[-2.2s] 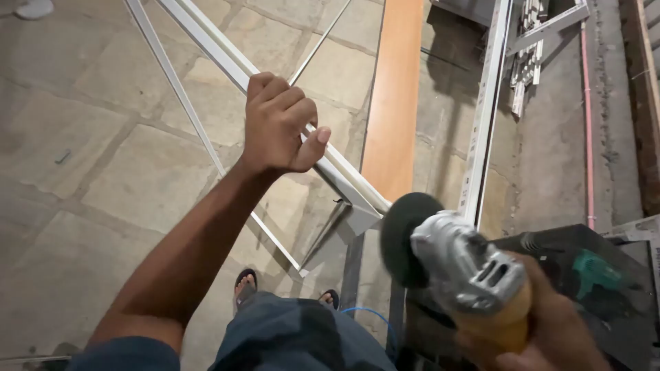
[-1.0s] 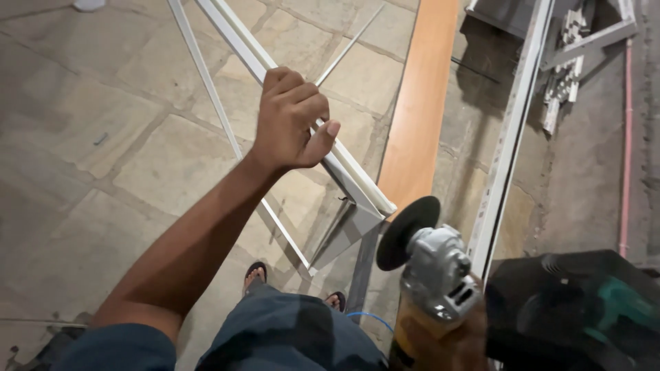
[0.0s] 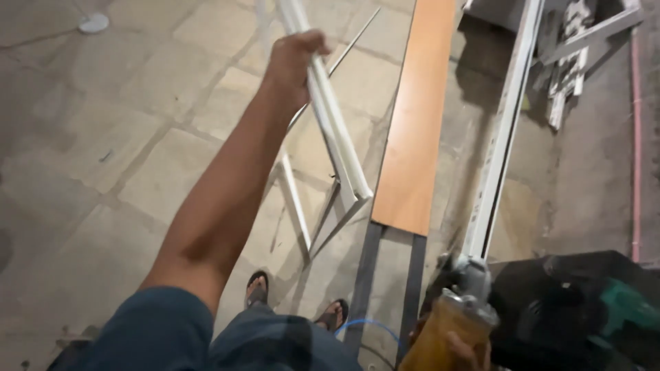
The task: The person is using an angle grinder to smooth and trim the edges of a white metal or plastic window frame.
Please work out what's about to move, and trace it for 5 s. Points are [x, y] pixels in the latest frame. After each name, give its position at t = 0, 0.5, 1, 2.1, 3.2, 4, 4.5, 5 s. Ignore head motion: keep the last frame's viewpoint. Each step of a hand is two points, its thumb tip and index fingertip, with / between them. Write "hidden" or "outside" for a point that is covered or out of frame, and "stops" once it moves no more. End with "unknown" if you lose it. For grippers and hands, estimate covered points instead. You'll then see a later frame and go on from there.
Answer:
yellow angle grinder: [460, 319] [453, 337] [427, 366] [409, 340] [409, 339] [406, 342] [407, 339] [407, 336]
white uPVC window frame: [326, 113] [368, 145] [419, 147] [421, 147] [421, 149] stops
left hand: [322, 42]/[321, 49] [402, 81]/[390, 73] [434, 155]/[419, 140] [428, 167]/[419, 154] stops
right hand: [457, 341]/[445, 304] [475, 348]/[435, 326] outside/[412, 356] [417, 343]/[388, 333] [419, 343]/[387, 333] [415, 342]/[385, 331] [419, 339]/[388, 335] [414, 337]/[386, 331]

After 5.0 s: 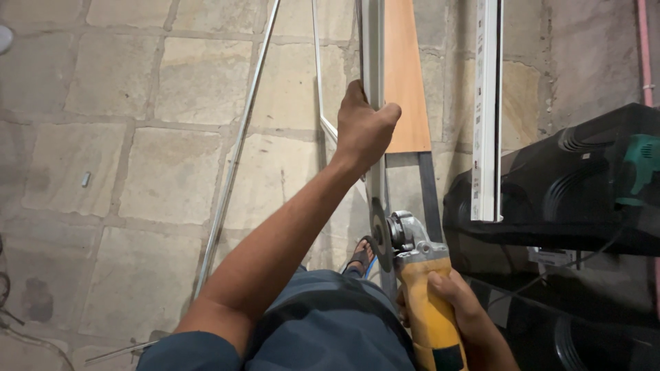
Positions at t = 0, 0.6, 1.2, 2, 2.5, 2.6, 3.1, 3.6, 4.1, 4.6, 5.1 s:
yellow angle grinder: [425, 276] [425, 278] [429, 285] [429, 277] [439, 270] [438, 270] [439, 269] stops
white uPVC window frame: [374, 87] [377, 86] [362, 87] [366, 88] [369, 85] [367, 86] [364, 83] stops
left hand: [390, 106]/[377, 93] [392, 108]/[379, 93] [381, 103]/[373, 89] [383, 105]/[373, 91] [386, 74]/[382, 101] [384, 72]/[381, 101] stops
right hand: [432, 276]/[403, 277] [432, 279]/[406, 281] [437, 289]/[409, 285] [442, 278]/[412, 274] [451, 266]/[415, 271] [450, 271]/[414, 277] [448, 274]/[415, 275] [449, 272]/[416, 269] [448, 273]/[417, 272] [451, 271]/[419, 266] [447, 270]/[415, 265]

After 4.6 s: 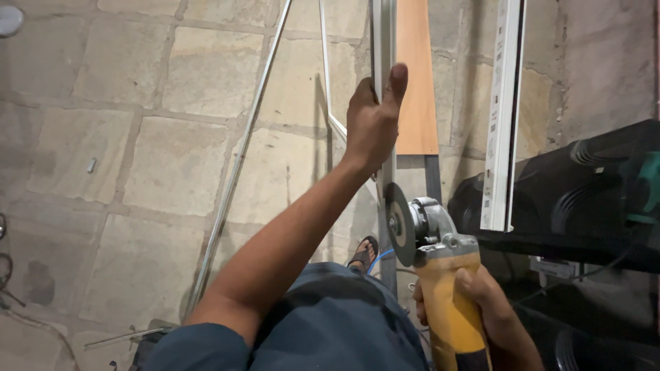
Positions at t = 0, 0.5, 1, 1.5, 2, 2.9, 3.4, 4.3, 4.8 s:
yellow angle grinder: [447, 271] [444, 269] [443, 284] [430, 273] [431, 270] [432, 271] [434, 267] [452, 284] [463, 290]
white uPVC window frame: [383, 80] [384, 78] [372, 69] [367, 71] [371, 71] [372, 71] [371, 71] [376, 77] [359, 52]
left hand: [401, 67]/[397, 96] [404, 68]/[399, 98] [398, 56]/[389, 87] [388, 60]/[383, 88] [392, 59]/[386, 86] [394, 62]/[386, 91] [394, 62]/[387, 91] [389, 76]/[391, 105] [383, 55]/[369, 47]
right hand: [460, 275]/[427, 269] [457, 274]/[423, 267] [456, 284]/[426, 271] [439, 272]/[413, 274] [439, 268]/[413, 267] [441, 271]/[412, 268] [447, 269]/[419, 264] [465, 288]/[435, 278] [484, 291]/[453, 274]

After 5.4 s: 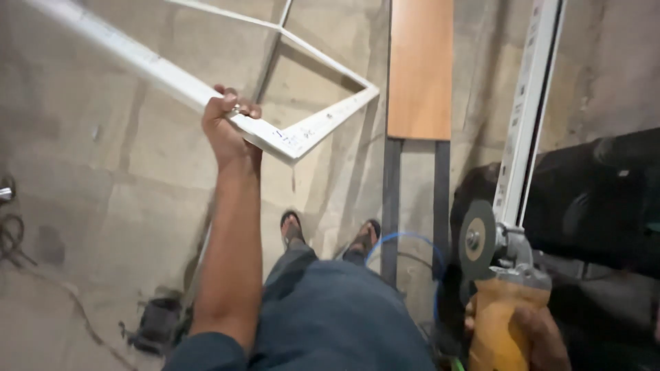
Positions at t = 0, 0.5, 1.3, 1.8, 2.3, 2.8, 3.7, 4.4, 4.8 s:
yellow angle grinder: [507, 299] [505, 342] [447, 300] [437, 292] [444, 297] [438, 294] [438, 295] [435, 290] [442, 293]
white uPVC window frame: [222, 98] [293, 198] [300, 207] [299, 205] stops
left hand: [232, 100]/[224, 89] [336, 208]/[326, 192] [339, 220]/[338, 204] [339, 218]/[334, 203] [337, 216]/[332, 201] [337, 215]/[334, 200] [336, 215]/[331, 199] stops
right hand: [526, 306]/[488, 287] [492, 348]/[512, 316] [429, 302]/[455, 280] [418, 296]/[444, 272] [427, 296]/[451, 277] [421, 299]/[444, 276] [421, 299]/[443, 276] [420, 296]/[440, 272] [426, 299]/[445, 276]

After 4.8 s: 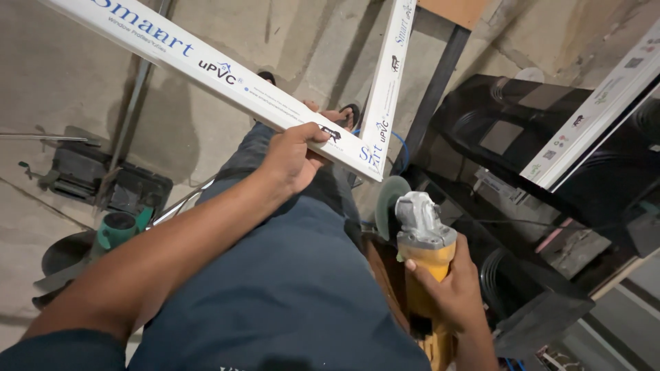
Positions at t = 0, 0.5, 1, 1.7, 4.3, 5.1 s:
white uPVC window frame: [266, 102] [269, 101] [268, 101] [267, 98] hidden outside

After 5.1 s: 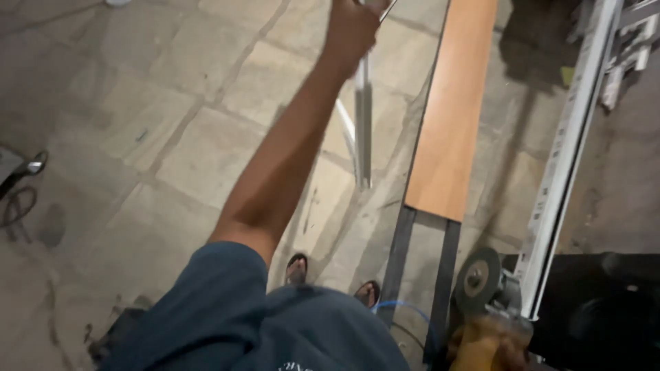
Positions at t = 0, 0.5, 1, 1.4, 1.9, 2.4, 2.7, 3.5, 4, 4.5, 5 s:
yellow angle grinder: hidden [466, 312] [434, 317] [422, 307] [418, 302] [415, 304] [416, 298] stops
white uPVC window frame: [362, 93] [370, 122] [398, 112] [398, 112] [399, 114] [397, 111] [396, 111] [400, 115] stops
left hand: [382, 4]/[375, 10] [405, 65]/[368, 53] [410, 121]/[405, 120] [410, 123]/[406, 120] [410, 127]/[405, 125] [409, 125]/[404, 123] [409, 126]/[404, 122] [411, 131]/[405, 129] stops

